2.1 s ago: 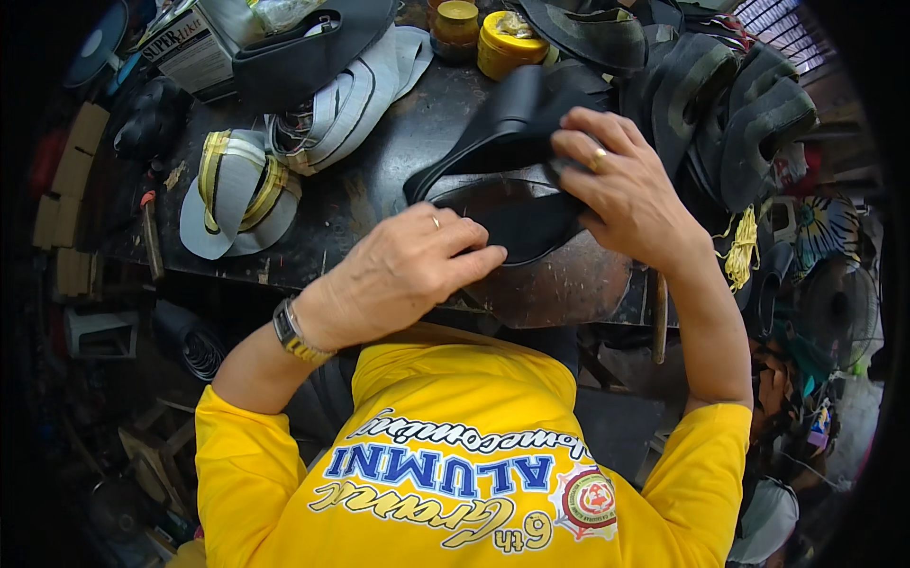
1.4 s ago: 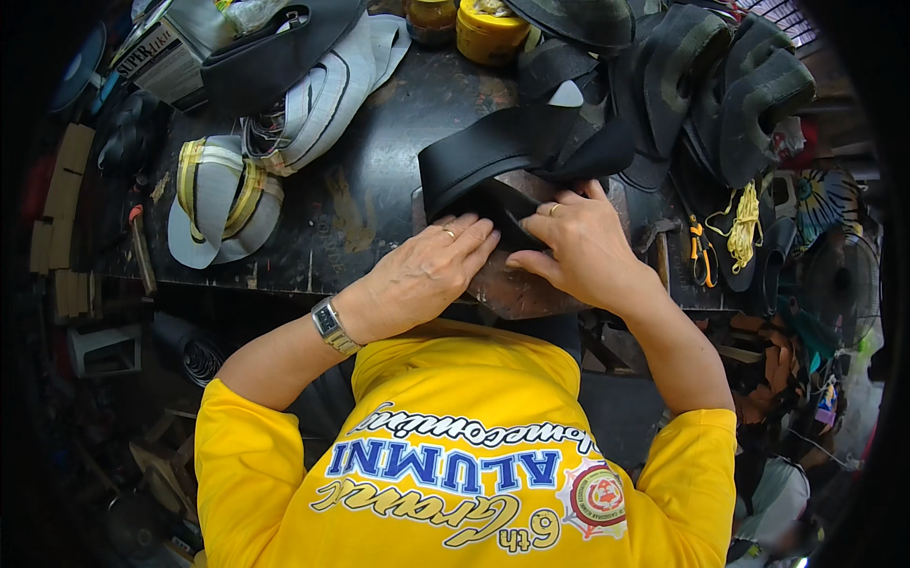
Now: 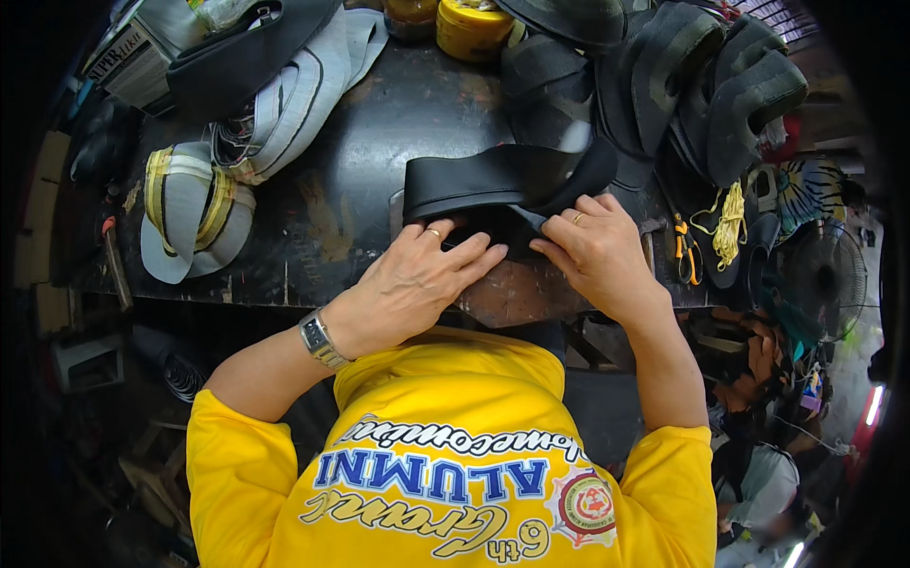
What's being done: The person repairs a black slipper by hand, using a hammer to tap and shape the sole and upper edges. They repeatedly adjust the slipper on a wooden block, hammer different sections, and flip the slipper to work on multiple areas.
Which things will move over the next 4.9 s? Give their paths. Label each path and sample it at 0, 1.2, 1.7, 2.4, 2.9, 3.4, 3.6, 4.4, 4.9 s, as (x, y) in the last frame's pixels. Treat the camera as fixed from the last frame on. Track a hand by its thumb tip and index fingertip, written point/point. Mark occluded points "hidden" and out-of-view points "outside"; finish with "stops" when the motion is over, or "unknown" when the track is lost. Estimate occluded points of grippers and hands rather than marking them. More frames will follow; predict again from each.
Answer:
black slipper upper with grey lining: (505, 187) (541, 209) (549, 224) (554, 228) (567, 240) (570, 239) (566, 227) (573, 220) (565, 225)
hammer with brown wooden handle: (648, 256) (648, 256) (648, 256) (648, 256) (646, 270) (696, 248) (755, 312) (571, 276) (544, 285)
left hand: (448, 277)/(500, 247) (496, 291)/(534, 258) (505, 301)/(545, 263) (525, 302)/(564, 282) (527, 306)/(575, 285) (525, 236)/(534, 173) (526, 225)/(523, 161) (508, 242)/(507, 177) (478, 245)/(481, 185)
right hand: (539, 246)/(553, 238) (563, 266)/(574, 254) (577, 267)/(583, 250) (583, 276)/(588, 256) (634, 283)/(651, 254) (687, 271)/(702, 242) (720, 338)/(748, 287) (573, 312)/(575, 266) (542, 319)/(545, 263)

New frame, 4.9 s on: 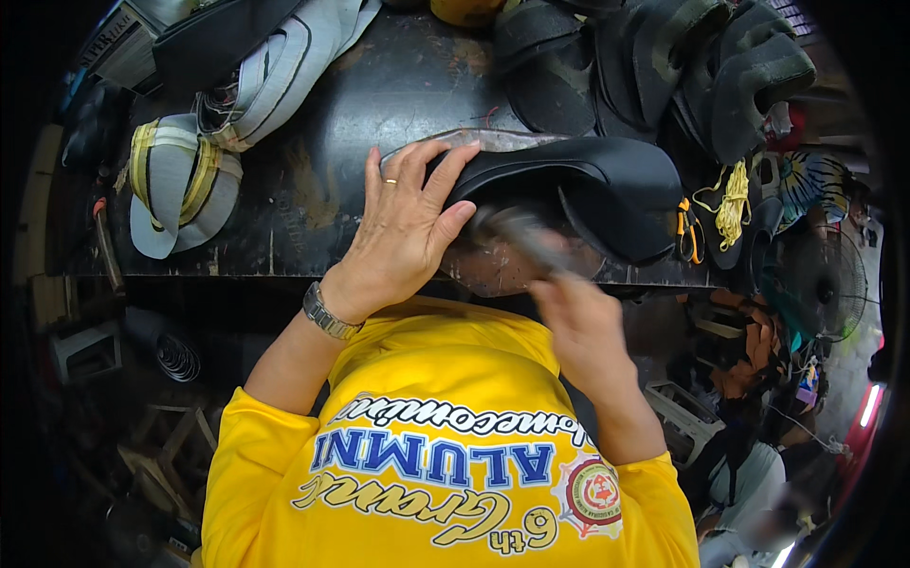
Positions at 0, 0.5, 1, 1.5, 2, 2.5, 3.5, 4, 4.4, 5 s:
black slipper upper with grey lining: (562, 192) (566, 179) (542, 133) (511, 108) (542, 115) (554, 155) (484, 377) (519, 178) (511, 186) (500, 200)
hammer with brown wooden handle: (537, 248) (519, 245) (483, 240) (455, 217) (514, 242) (647, 243) (649, 263) stops
left hand: (469, 211)/(473, 149) (453, 180)/(490, 124) (422, 199)/(442, 134) (405, 183)/(413, 127) (441, 169)/(452, 126) (507, 144)/(509, 135) (436, 358)/(498, 308) (441, 193)/(463, 193) (477, 208)/(471, 182) (486, 228)/(491, 201)
right hand: (536, 289)/(540, 230) (521, 278)/(522, 237) (503, 281)/(500, 232) (466, 252)/(462, 199) (517, 268)/(520, 219) (645, 256)/(662, 238) (519, 338)/(510, 323) (578, 209)/(580, 186) (539, 232)/(550, 194) (537, 234)/(531, 209)

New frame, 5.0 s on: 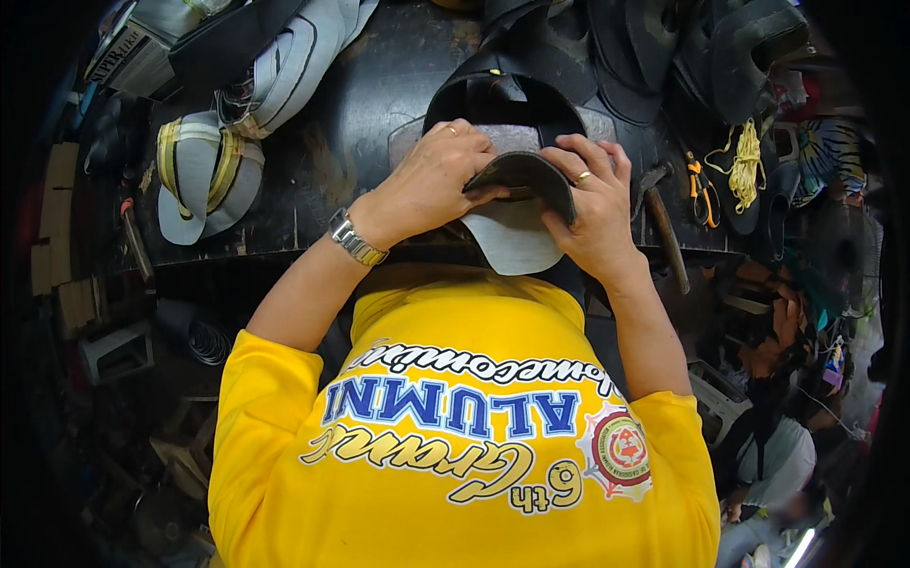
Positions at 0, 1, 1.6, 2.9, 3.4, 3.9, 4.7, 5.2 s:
left hand: (498, 195)/(500, 169) (473, 207)/(502, 201) (479, 218)/(502, 206) (475, 269)/(496, 189) (500, 269)/(504, 191) (471, 213)/(492, 186) (472, 223)/(492, 211) (474, 229)/(492, 215)
right hand: (548, 199)/(539, 175) (538, 236)/(538, 206) (542, 232)/(538, 208) (532, 230)/(509, 192) (552, 214)/(532, 185) (532, 219)/(513, 195) (530, 232)/(518, 210) (528, 236)/(516, 218)

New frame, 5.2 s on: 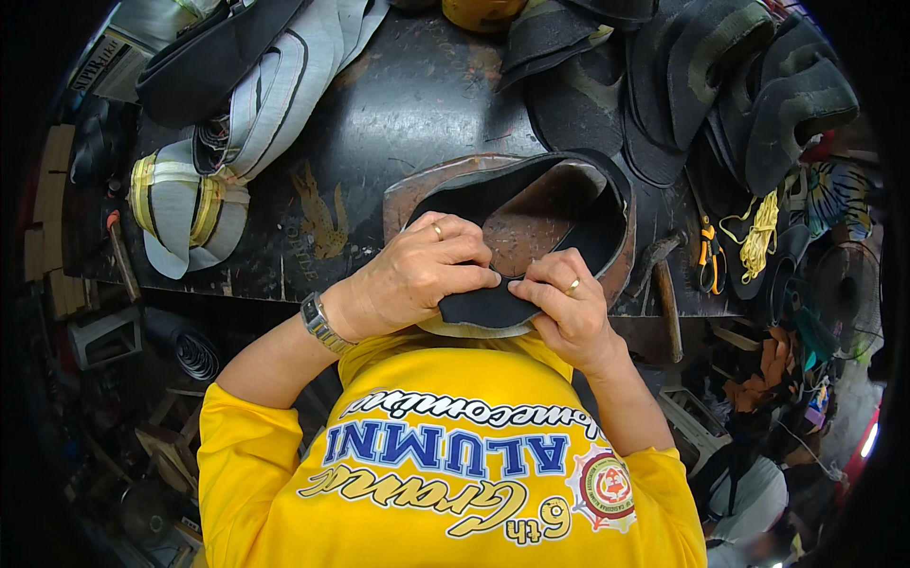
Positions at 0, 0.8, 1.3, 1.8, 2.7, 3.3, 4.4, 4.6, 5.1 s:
hammer with brown wooden handle: (664, 291) (664, 291) (664, 291) (664, 291) (664, 291) (684, 279) (550, 311) (547, 303) (555, 304)
left hand: (472, 291)/(493, 280) (459, 293)/(497, 283) (489, 347)/(508, 290) (490, 348)/(515, 291) (486, 336)/(519, 296) (506, 346)/(552, 281) (490, 330)/(504, 319) (488, 329)/(505, 317) (478, 331)/(501, 315)
right hand: (527, 299)/(517, 285) (530, 301)/(516, 284) (551, 298)/(533, 281) (549, 297)/(535, 287) (556, 275)/(575, 220) (673, 304)/(694, 269) (558, 348)/(562, 297) (550, 331)/(557, 277) (566, 328)/(571, 282)

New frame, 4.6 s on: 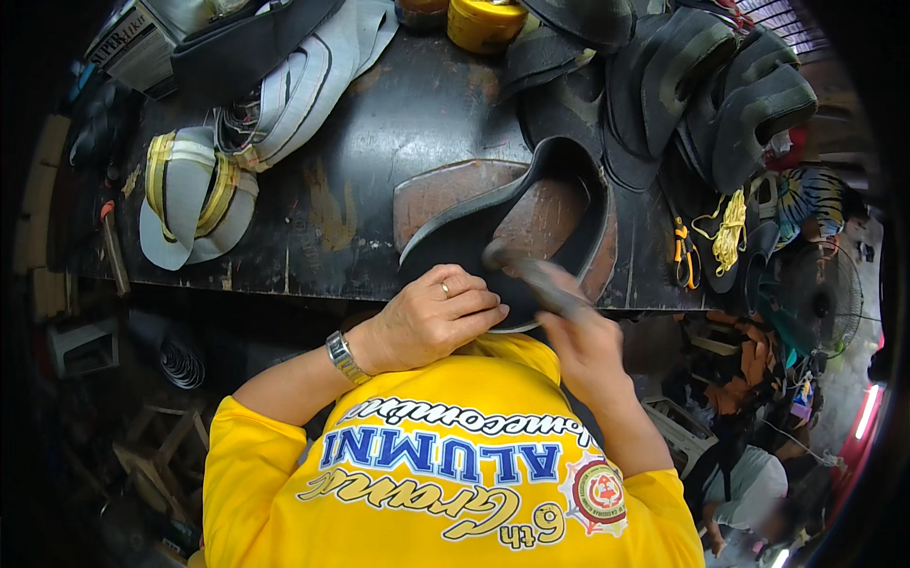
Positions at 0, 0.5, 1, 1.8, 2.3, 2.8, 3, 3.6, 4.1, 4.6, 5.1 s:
black slipper upper with grey lining: (509, 239) (506, 233) (537, 248) (546, 227) stops
hammer with brown wooden handle: (545, 287) (550, 290) (655, 270) (655, 270) (655, 270) (655, 270) (655, 270) (655, 270) (655, 270) (647, 263) (588, 292)
left hand: (484, 323)/(501, 311) (475, 325)/(497, 309) (523, 243)/(528, 171) (492, 261)/(512, 234) (508, 271)/(528, 232) (498, 244)/(521, 228) (494, 243)/(521, 233) (487, 253)/(520, 241) (502, 312)/(520, 245) (492, 286)/(518, 257) (489, 269)/(514, 231)
right hand: (545, 319)/(550, 268) (558, 319)/(562, 274) (607, 280)/(668, 235) (522, 308)/(539, 251) (546, 283)/(548, 253) (545, 260)/(544, 239) (546, 270)/(542, 246) (535, 291)/(533, 257) (536, 327)/(551, 282) (643, 289)/(659, 261) (586, 323)/(593, 288)

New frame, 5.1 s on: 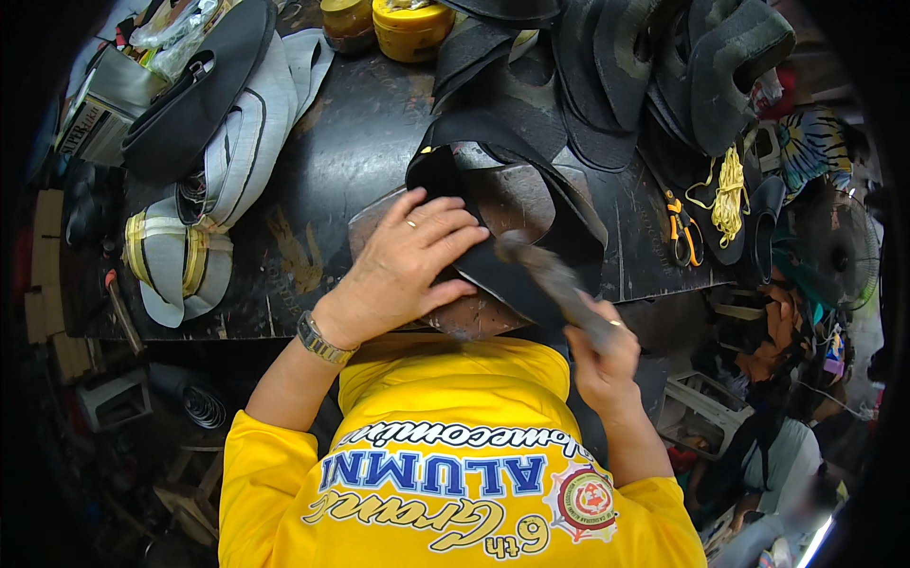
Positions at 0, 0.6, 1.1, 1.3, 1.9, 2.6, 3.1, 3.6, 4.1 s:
black slipper upper with grey lining: (509, 227) (513, 225) (508, 219) (504, 218) (488, 241) (470, 243) (417, 299) (372, 342) (364, 330)
hammer with brown wooden handle: (566, 295) (596, 285) (527, 247) (490, 201) (580, 294) (645, 223) (615, 252) stops
left hand: (463, 284)/(481, 241) (453, 263)/(471, 245) (446, 261)/(465, 250) (449, 260)/(466, 253) (443, 296)/(458, 282) (412, 293)/(431, 277) (368, 289)/(360, 279) (325, 294)/(344, 276) (362, 302)/(370, 281)
right hand: (575, 325)/(574, 289) (581, 321)/(586, 282) (545, 301)/(538, 254) (516, 249)/(503, 198) (575, 346)/(575, 307) (638, 250)/(658, 209) (505, 331)/(488, 339) (426, 420)/(417, 414) (497, 354)/(494, 335)

